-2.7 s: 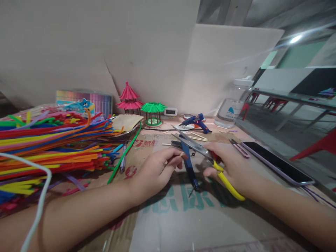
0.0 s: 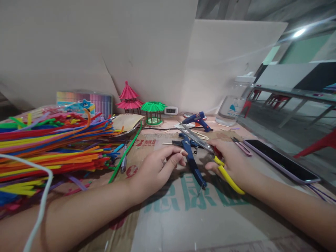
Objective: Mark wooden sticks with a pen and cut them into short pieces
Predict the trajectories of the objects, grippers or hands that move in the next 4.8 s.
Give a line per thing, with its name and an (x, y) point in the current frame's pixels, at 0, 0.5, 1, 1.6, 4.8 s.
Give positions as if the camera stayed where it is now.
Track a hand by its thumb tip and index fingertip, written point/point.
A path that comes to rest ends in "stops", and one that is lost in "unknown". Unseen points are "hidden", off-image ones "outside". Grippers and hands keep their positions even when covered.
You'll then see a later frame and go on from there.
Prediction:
scissors with red and yellow handles: (214, 155) (209, 161) (210, 162) (211, 163) (230, 141)
left hand: (179, 154)/(185, 158) (177, 155)/(181, 161) (176, 155)/(182, 162) (175, 157)/(180, 166) (145, 123)/(146, 124)
right hand: (201, 162)/(203, 146) (198, 174)/(199, 152) (198, 176)/(199, 155) (199, 181)/(198, 155) unknown

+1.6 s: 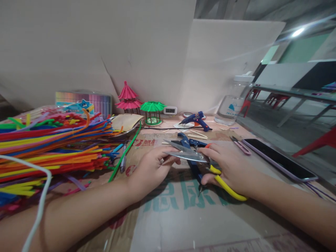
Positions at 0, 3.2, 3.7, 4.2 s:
scissors with red and yellow handles: (209, 162) (225, 140) stops
yellow sandpaper sheet: (126, 122) hidden (180, 184) (182, 193)
left hand: (174, 157)/(179, 165) (144, 123)/(145, 124) (196, 242)/(178, 222) (134, 144)/(122, 148)

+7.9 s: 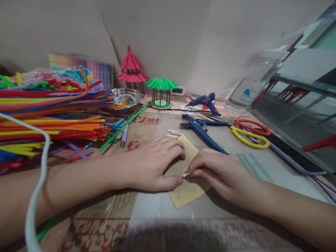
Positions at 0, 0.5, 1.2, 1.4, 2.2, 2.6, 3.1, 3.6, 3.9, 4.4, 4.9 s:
short wooden stick: (186, 174) (187, 174) (187, 174) hidden hidden hidden (192, 149) (189, 156) (186, 160) (194, 157) (194, 158)
left hand: (181, 182)/(185, 163) (183, 185)/(185, 161) (182, 188)/(183, 164) (182, 187)/(183, 165) (181, 188)/(184, 164) (181, 188)/(183, 163) (188, 157)/(183, 156) (190, 163)/(189, 160) (188, 157)/(185, 159) (191, 162)/(188, 168) (192, 168)/(190, 168)
right hand: (195, 169)/(191, 177) (198, 171)/(189, 179) (198, 174)/(191, 182) (196, 172)/(189, 179) (195, 173)/(188, 180) (194, 167)/(189, 174) (190, 151)/(198, 151) (182, 163)/(184, 174) (182, 163)/(182, 168) (199, 143)/(193, 151) (196, 142)/(191, 150)

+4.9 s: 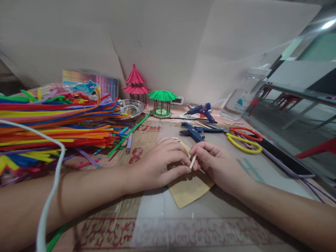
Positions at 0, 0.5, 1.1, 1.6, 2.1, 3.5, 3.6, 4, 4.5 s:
short wooden stick: (193, 162) (194, 162) (196, 157) (188, 156) (184, 159) (184, 161) (189, 160) (185, 164) (189, 160)
left hand: (191, 170)/(190, 171) (192, 173)/(191, 172) (184, 171)/(187, 162) (181, 175)/(183, 162) stops
right hand: (194, 148)/(191, 155) (193, 149)/(193, 157) (192, 155)/(192, 161) (186, 163)/(187, 170) stops

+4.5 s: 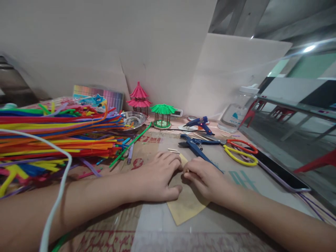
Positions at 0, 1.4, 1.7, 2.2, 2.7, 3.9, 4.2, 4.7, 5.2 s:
left hand: (179, 189)/(180, 175) (188, 181)/(185, 180) (188, 181)/(188, 178) (189, 181)/(189, 181) (186, 175)/(186, 173) (189, 208)/(184, 197) stops
right hand: (183, 175)/(185, 183) (183, 182)/(187, 192) (183, 181)/(187, 191) (183, 177)/(184, 184) (188, 176)/(185, 176) (189, 170)/(190, 177) (187, 167)/(188, 176) (187, 171)/(190, 180) (193, 168)/(195, 177)

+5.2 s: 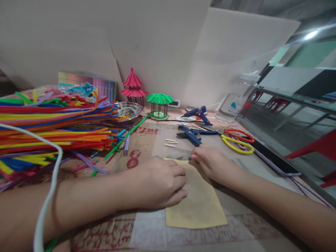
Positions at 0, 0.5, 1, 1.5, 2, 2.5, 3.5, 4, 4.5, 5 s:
scissors with red and yellow handles: (223, 133) (223, 133) (223, 133) (223, 133) (223, 133) (223, 133) (220, 134) (226, 128) (224, 139) (215, 154)
short wooden stick: hidden hidden hidden hidden (189, 158) (186, 164) (179, 145) (180, 137) (177, 128) hidden
left hand: (187, 194)/(183, 186) (186, 194)/(182, 185) (186, 193)/(182, 185) (186, 192)/(182, 184) (187, 168)/(183, 162) (187, 168)/(185, 168) (178, 147)/(181, 151) (180, 142)/(184, 146) (176, 131)/(184, 133) (167, 144)/(184, 148)
right hand: (190, 158)/(192, 167) (189, 163)/(190, 172) (190, 161)/(192, 170) (188, 166)/(191, 175) (192, 156)/(192, 154) (178, 170)/(181, 178) (227, 138)/(220, 130) (227, 128)/(225, 127) (208, 150)/(208, 126) (201, 172)/(201, 145)

